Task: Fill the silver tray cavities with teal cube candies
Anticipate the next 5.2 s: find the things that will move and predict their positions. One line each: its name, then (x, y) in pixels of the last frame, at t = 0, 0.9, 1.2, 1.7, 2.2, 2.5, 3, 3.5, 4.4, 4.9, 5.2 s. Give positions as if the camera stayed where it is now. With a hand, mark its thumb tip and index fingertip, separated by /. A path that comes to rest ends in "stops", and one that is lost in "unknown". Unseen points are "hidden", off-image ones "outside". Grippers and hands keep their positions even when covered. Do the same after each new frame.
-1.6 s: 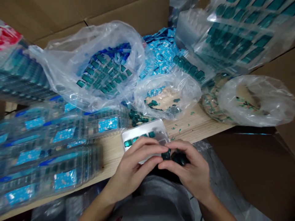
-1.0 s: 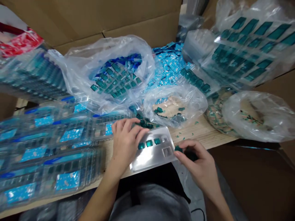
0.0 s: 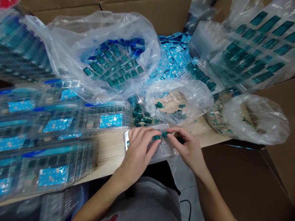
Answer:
clear plastic blister tray: (147, 141) (147, 141) (147, 141) (151, 147) (146, 151) (87, 42) (112, 62) (102, 61) stops
handful of teal candies: (180, 139) (179, 139) (178, 139) (185, 148) (198, 153) (192, 145) (178, 140) (153, 160) (154, 184) (154, 177) (156, 183)
teal cube candy: hidden hidden hidden hidden hidden hidden hidden (141, 161) (135, 174) (139, 171) (139, 179)
left hand: (157, 141)/(160, 137) (143, 157)/(142, 166) (143, 158)/(144, 163) (137, 169)/(140, 175) (109, 177)/(123, 178) (58, 72)/(67, 65) (107, 80)/(104, 70) (138, 163)/(143, 155) (126, 178)/(136, 165) (132, 174)/(141, 175) (131, 176)/(136, 182)
right hand: (169, 135)/(166, 133) (165, 137)/(160, 130) (163, 135)/(158, 130) (172, 144)/(167, 129) (183, 144)/(181, 131) (189, 147)/(191, 124) (181, 141)/(177, 131) (152, 163)/(145, 149) (146, 178)/(132, 184) (146, 176)/(136, 178) (147, 175)/(140, 187)

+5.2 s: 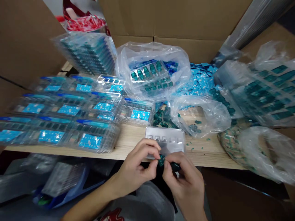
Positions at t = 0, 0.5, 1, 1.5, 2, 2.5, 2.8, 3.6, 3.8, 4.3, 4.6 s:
handful of teal candies: (175, 167) (178, 163) (169, 165) (162, 165) hidden hidden hidden hidden hidden hidden hidden
teal cube candy: (161, 160) (162, 158) (161, 162) (154, 162) (137, 159) (138, 163) (139, 167) (150, 139) stops
teal cube candy: hidden hidden hidden hidden hidden hidden hidden hidden hidden (153, 152) (154, 161)
left hand: (154, 157)/(160, 161) (157, 154)/(156, 157) (155, 166)/(160, 163) (146, 164)/(148, 166) (133, 161)/(139, 160) (135, 164)/(138, 166) (136, 166)/(138, 170) (131, 160)/(134, 159) (132, 159)/(134, 160) (138, 150)/(144, 146) (148, 160)/(148, 162)
right hand: (167, 161)/(163, 165) (169, 159)/(165, 155) (163, 165)/(159, 158) (151, 167)/(151, 163) (138, 162)/(136, 152) (141, 168)/(136, 159) (142, 175)/(137, 162) (152, 142)/(149, 136) (148, 136)/(148, 135) (151, 156)/(150, 134) (154, 164)/(154, 157)

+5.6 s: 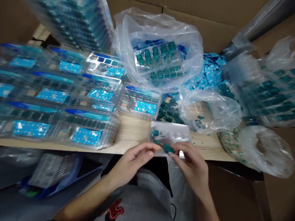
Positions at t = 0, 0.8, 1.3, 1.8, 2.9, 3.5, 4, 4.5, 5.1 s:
teal cube candy: (168, 149) (163, 135) stops
teal cube candy: hidden hidden hidden hidden (190, 150) (184, 157) (202, 152) (184, 139) (173, 135)
left hand: (153, 151)/(158, 152) (143, 145)/(147, 149) (154, 149)/(153, 154) (159, 151)/(155, 154) (183, 154)/(187, 149) (185, 162)/(182, 161) (178, 150)/(182, 151) (172, 133)/(179, 129) (172, 106)/(178, 105)
right hand: (169, 151)/(167, 147) (177, 115)/(166, 105) unknown

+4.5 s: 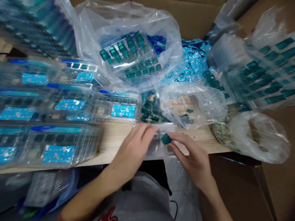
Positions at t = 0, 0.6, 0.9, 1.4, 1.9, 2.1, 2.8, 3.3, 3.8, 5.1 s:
teal cube candy: (166, 139) (155, 136) stops
teal cube candy: hidden hidden hidden (178, 108) (179, 123) (174, 129) (161, 130) (160, 147) (166, 138) (164, 136)
teal cube candy: hidden hidden hidden hidden (194, 123) (191, 131) (181, 136) (180, 160) hidden (168, 149)
left hand: (151, 135)/(160, 130) (147, 105)/(155, 103) (135, 117)/(146, 113) (110, 118)/(117, 113) (175, 132)/(178, 119) (168, 129)/(174, 129) (156, 133)/(161, 122) (159, 152)/(156, 139) (146, 157)/(151, 156) (167, 153)/(168, 146)
right hand: (170, 144)/(166, 136) (164, 132)/(159, 131) (166, 111)/(163, 110) (177, 109)/(173, 108) (180, 116)/(181, 112) (177, 126)/(174, 120) (168, 132)/(167, 124) (161, 159)/(160, 146) (170, 142)/(166, 133) (171, 157)/(172, 149)

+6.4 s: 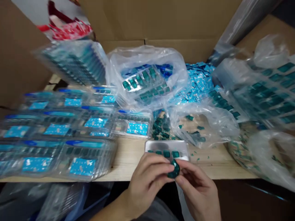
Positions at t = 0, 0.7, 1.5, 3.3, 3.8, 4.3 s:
clear plastic blister tray: (166, 155) (166, 155) (166, 155) (232, 94) (182, 75) (172, 67)
teal cube candy: (174, 170) (172, 185) (181, 153) hidden hidden hidden
left hand: (170, 175)/(173, 169) (164, 188)/(172, 188) (159, 173)/(161, 173) unknown
right hand: (176, 175)/(177, 160) (170, 190)/(171, 179) (185, 157)/(177, 146) (282, 103)/outside (190, 73)/(189, 68) (197, 73)/(205, 53)

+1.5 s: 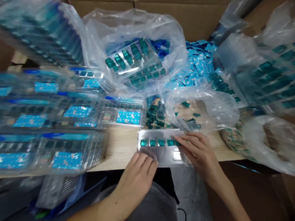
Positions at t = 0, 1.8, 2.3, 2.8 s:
clear plastic blister tray: (162, 147) (249, 71) (182, 53) (171, 38)
right hand: (182, 146)/(174, 136) outside (192, 50)/(191, 43) (204, 44)/(218, 11)

